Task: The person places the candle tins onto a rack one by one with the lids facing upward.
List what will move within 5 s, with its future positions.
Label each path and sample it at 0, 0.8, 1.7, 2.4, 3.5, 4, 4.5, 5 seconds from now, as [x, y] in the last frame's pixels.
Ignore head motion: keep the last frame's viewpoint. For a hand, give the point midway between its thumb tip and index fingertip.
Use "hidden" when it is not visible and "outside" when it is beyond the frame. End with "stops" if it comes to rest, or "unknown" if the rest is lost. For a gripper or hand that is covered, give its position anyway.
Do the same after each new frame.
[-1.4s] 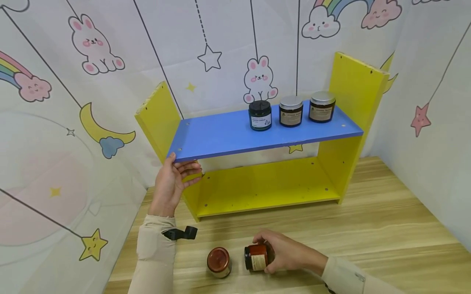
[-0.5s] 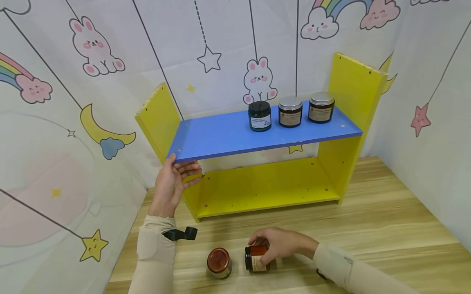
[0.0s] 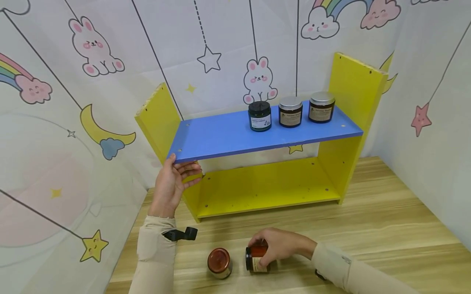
amber candle jar with black lid: [258, 259] [261, 255] [261, 254] [261, 260] [261, 260] [261, 259] [262, 256] [262, 248]
right hand: [249, 254] [252, 251] [253, 252] [255, 256] [255, 255] [255, 254] [256, 248] [256, 241]

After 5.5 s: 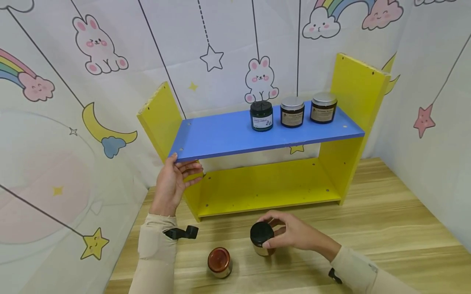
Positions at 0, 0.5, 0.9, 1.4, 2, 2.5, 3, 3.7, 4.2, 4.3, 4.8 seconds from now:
amber candle jar with black lid: [263, 238] [262, 228] [262, 220] [262, 211] [261, 196] [260, 185] [259, 169] [256, 145] [253, 138] stops
right hand: [257, 231] [257, 220] [256, 213] [255, 204] [254, 188] [255, 176] [254, 161] [250, 137] [247, 130] [246, 130] [242, 129]

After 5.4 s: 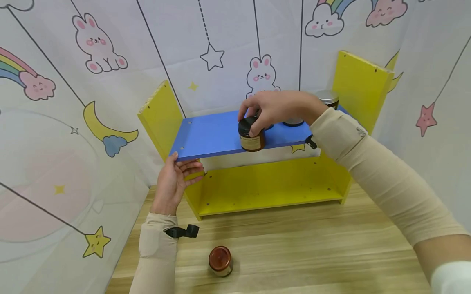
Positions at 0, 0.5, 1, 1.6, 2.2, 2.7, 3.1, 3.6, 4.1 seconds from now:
amber candle jar with black lid: [252, 134] [244, 132] [239, 129] [235, 124] [233, 121] stops
right hand: [241, 128] [234, 126] [228, 123] [223, 118] [221, 115] [221, 113] [223, 105] [234, 106] [244, 136]

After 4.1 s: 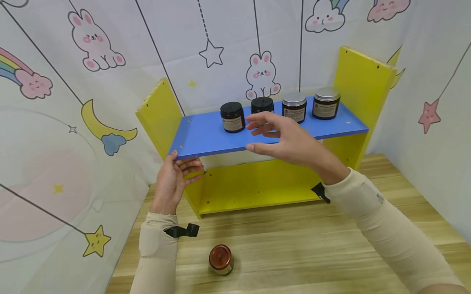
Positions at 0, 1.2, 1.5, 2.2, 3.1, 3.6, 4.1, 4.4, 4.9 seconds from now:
right hand: [243, 134] [245, 201] [243, 211] [238, 223] [231, 238] [228, 244] [222, 250] [220, 254] [215, 254]

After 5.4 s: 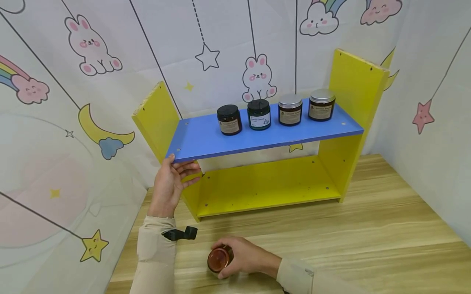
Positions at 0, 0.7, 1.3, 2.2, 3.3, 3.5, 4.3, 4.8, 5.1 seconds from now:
amber candle jar with black lid: [219, 261] [226, 259] [232, 257] [238, 259] [239, 258] [240, 257] [243, 254] [252, 252] [254, 252]
right hand: [212, 260] [219, 256] [229, 252] [234, 252] [234, 253] [233, 250] [235, 247] [244, 251] [247, 251]

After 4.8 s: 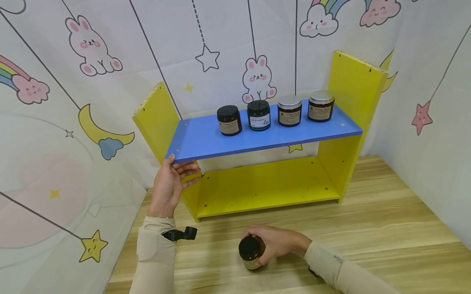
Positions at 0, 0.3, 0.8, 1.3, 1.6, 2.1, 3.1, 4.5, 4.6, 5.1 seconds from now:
amber candle jar with black lid: [252, 252] [253, 253] [252, 252] [251, 253] [251, 253] [251, 252] [251, 245] [248, 220] [247, 217] [246, 204]
right hand: [243, 251] [246, 251] [245, 248] [244, 249] [244, 249] [243, 249] [244, 239] [240, 215] [240, 213] [239, 199]

